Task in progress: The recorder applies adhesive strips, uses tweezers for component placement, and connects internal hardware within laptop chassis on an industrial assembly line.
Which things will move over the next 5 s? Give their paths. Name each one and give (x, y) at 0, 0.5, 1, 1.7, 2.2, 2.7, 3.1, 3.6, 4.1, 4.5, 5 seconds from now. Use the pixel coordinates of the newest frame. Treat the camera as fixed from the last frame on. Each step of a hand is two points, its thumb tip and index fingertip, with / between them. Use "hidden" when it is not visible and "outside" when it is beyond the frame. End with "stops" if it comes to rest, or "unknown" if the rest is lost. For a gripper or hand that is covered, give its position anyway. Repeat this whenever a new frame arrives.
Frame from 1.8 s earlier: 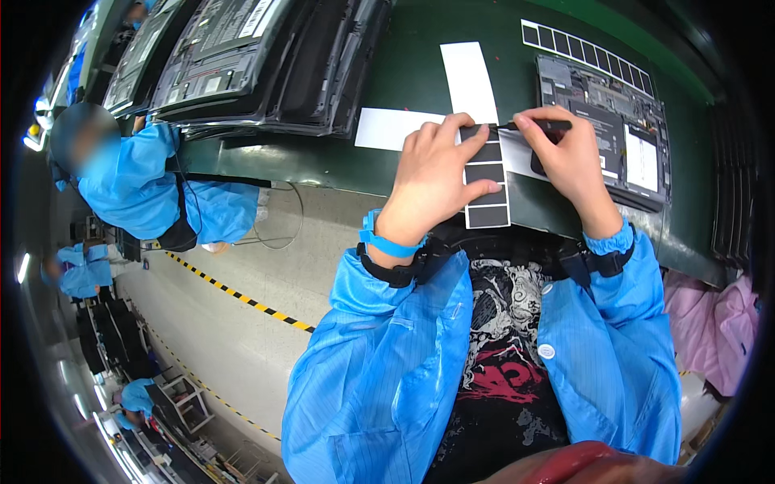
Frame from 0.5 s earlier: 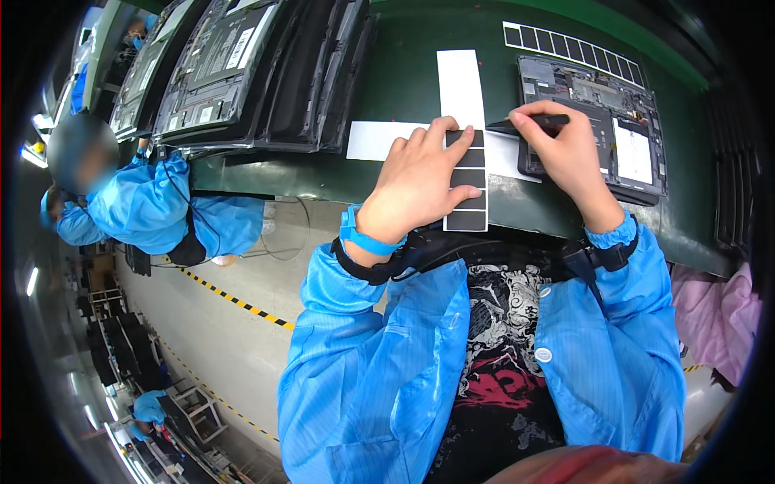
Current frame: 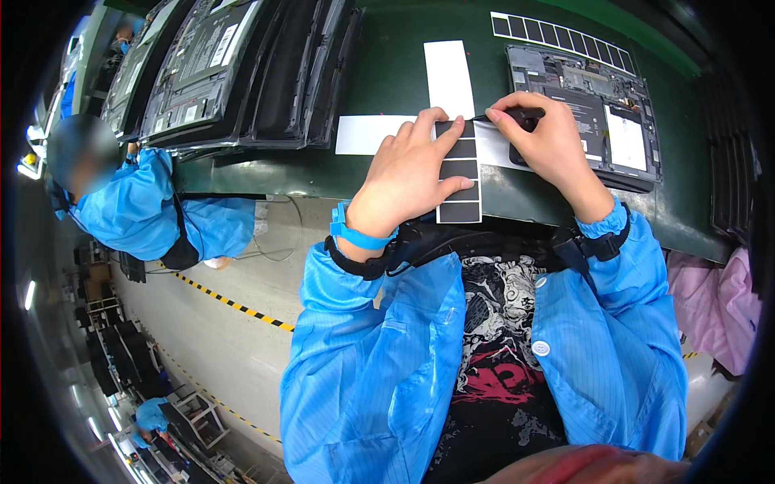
black tweezers: (509, 115) (512, 118) (589, 112) (656, 97) (651, 98) (654, 91) (680, 102) hidden hidden hidden hidden
open laptop chassis: (582, 116) (582, 116) (582, 116) (582, 116) (582, 116) (582, 116) (582, 116) (583, 110) outside outside outside
open laptop chassis: (203, 67) (203, 67) (203, 67) (203, 67) (203, 67) (203, 67) (203, 67) (203, 67) (203, 67) (203, 67) (212, 52)
black adhesive patch: (454, 128) (456, 131) (532, 122) (625, 95) (621, 100) (626, 91) (629, 87) hidden hidden hidden hidden
left hand: (461, 180)/(458, 123) (467, 174)/(459, 125) (458, 155)/(454, 120) (620, 156)/(628, 121) (615, 159)/(623, 130) (620, 169)/(627, 126) (608, 156)/(610, 111) (542, 183)/(534, 127) (379, 197)/(331, 105) (179, 369)/(83, 328) unknown
right hand: (494, 115)/(496, 111) (497, 115)/(497, 107) (585, 104)/(575, 94) (658, 87)/(649, 85) (653, 90)/(645, 90) (660, 85)/(647, 79) (684, 91)/(665, 84) (648, 157)/(654, 130) outside outside outside

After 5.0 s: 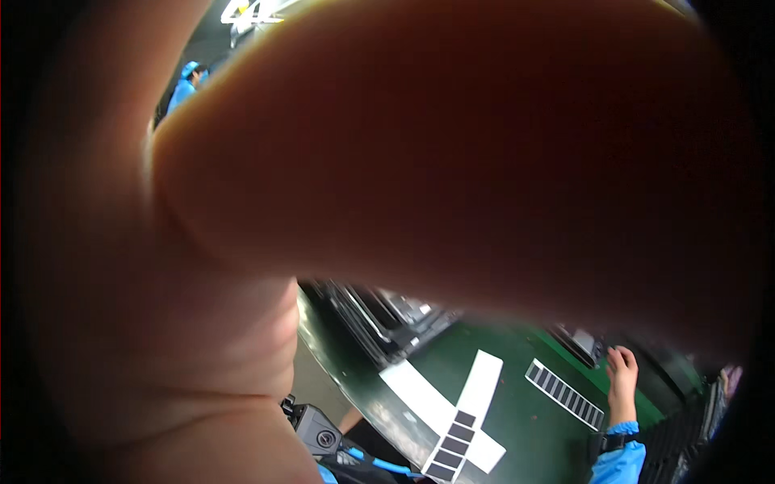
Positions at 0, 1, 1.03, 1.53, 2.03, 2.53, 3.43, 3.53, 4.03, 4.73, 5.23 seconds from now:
black tweezers: hidden hidden hidden hidden (586, 389) (550, 372) (550, 373) (549, 373) (563, 372) (587, 440) (586, 444)
open laptop chassis: (423, 240) (437, 246) (447, 246) (549, 455) (537, 460) stops
small black adhesive patch: hidden hidden hidden (537, 363) (537, 363) (537, 363) (537, 363) (537, 363) (549, 365) (568, 429) (567, 434)
left hand: (131, 164)/(122, 47) (418, 318)/(363, 254) (423, 320)/(372, 253) (499, 476)/(509, 445) (510, 379)/(518, 366) (511, 394)/(518, 372) (512, 396)/(519, 376) (512, 396)/(518, 376) (514, 396)/(518, 378) (554, 435)/(543, 432) (555, 434)/(542, 434)
right hand: (616, 350)/(616, 348) (510, 227)/(508, 216) (523, 232)/(521, 221) (588, 483)/(598, 470) (590, 381)/(574, 382) (547, 366)/(540, 372) (548, 367)/(545, 370) (547, 367)/(544, 371) (564, 364)/(560, 365) (590, 436)/(582, 436) (586, 439)/(579, 439)

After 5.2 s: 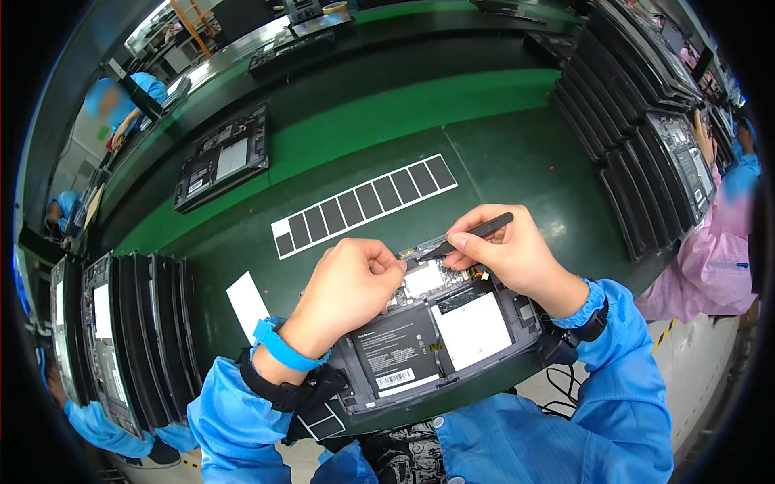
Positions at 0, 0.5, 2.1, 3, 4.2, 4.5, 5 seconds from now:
black tweezers: (466, 237) (460, 240) (321, 349) (387, 310) (419, 265) (415, 264) (342, 383)
black adhesive patch: hidden hidden (293, 368) (329, 324) (368, 291) (365, 295) (359, 293)
left hand: (403, 264)/(390, 277) (402, 262)/(386, 276) (327, 393)/(290, 360) (313, 391)/(281, 359) (392, 390)/(390, 346) (404, 385)/(390, 332) (310, 404)/(278, 374)
right hand: (453, 236)/(449, 237) (447, 242)/(444, 242) (307, 353)/(315, 344) (373, 312)/(366, 300) (406, 263)/(400, 260) (408, 264)/(397, 256) (329, 389)/(327, 376)

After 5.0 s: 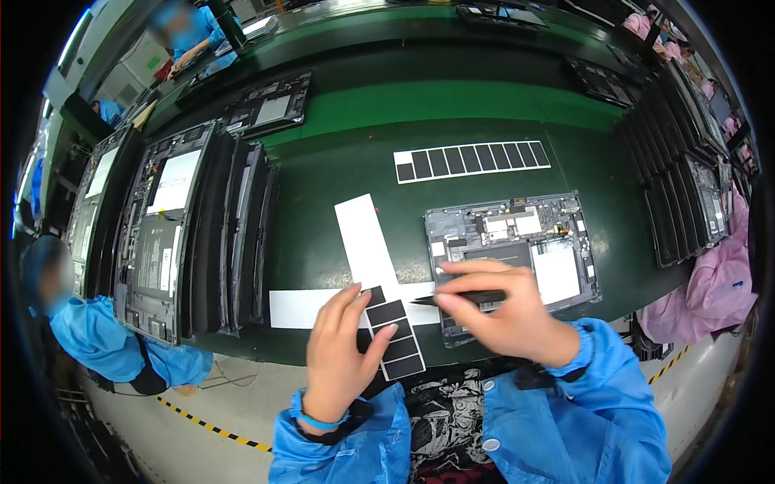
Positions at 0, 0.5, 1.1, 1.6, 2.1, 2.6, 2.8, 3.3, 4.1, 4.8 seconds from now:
black tweezers: (460, 298) (417, 282) (420, 280) (544, 251) (584, 204) (584, 212) (583, 213) (579, 215) (601, 235) hidden
open laptop chassis: (511, 264) (511, 264) (511, 264) (511, 264) (511, 264) (511, 264) (511, 264) (511, 264) (511, 264) (441, 95)
black adhesive patch: (374, 295) (374, 295) (380, 298) (480, 259) (548, 212) (546, 226) (544, 227) (540, 227) (545, 224) hidden
left hand: (391, 333)/(371, 294) (410, 338)/(373, 293) (409, 336)/(373, 291) (398, 328)/(369, 283) (559, 306)/(562, 251) (556, 313)/(560, 272) (553, 314)/(560, 273) (559, 304)/(556, 253) (477, 316)/(472, 272) (404, 311)/(388, 266)
right hand: (446, 303)/(443, 291) (402, 286)/(404, 281) (405, 282)/(406, 278) (534, 248)/(525, 237) (585, 197)/(573, 197) (581, 209)/(570, 211) (581, 206)/(570, 210) (581, 206)/(567, 206) (610, 227)/(599, 217) (506, 86)/(507, 76)

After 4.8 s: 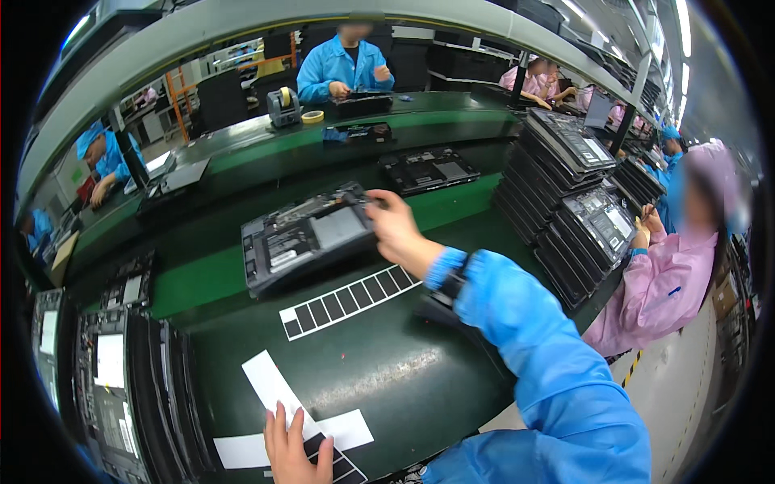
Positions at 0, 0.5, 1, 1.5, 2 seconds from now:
open laptop chassis: (310, 237) (261, 235) stops
open laptop chassis: (429, 169) (423, 171) (404, 173) (399, 185) (382, 319)
left hand: (327, 442)/(298, 410) (322, 451)/(297, 419) (320, 457)/(294, 426) (335, 460)/(310, 428) (305, 427)/(290, 404)
right hand: (369, 207)/(369, 195) (455, 170)/(472, 163) (452, 169)/(461, 163) (443, 179)/(447, 169) (463, 271)/(457, 245)

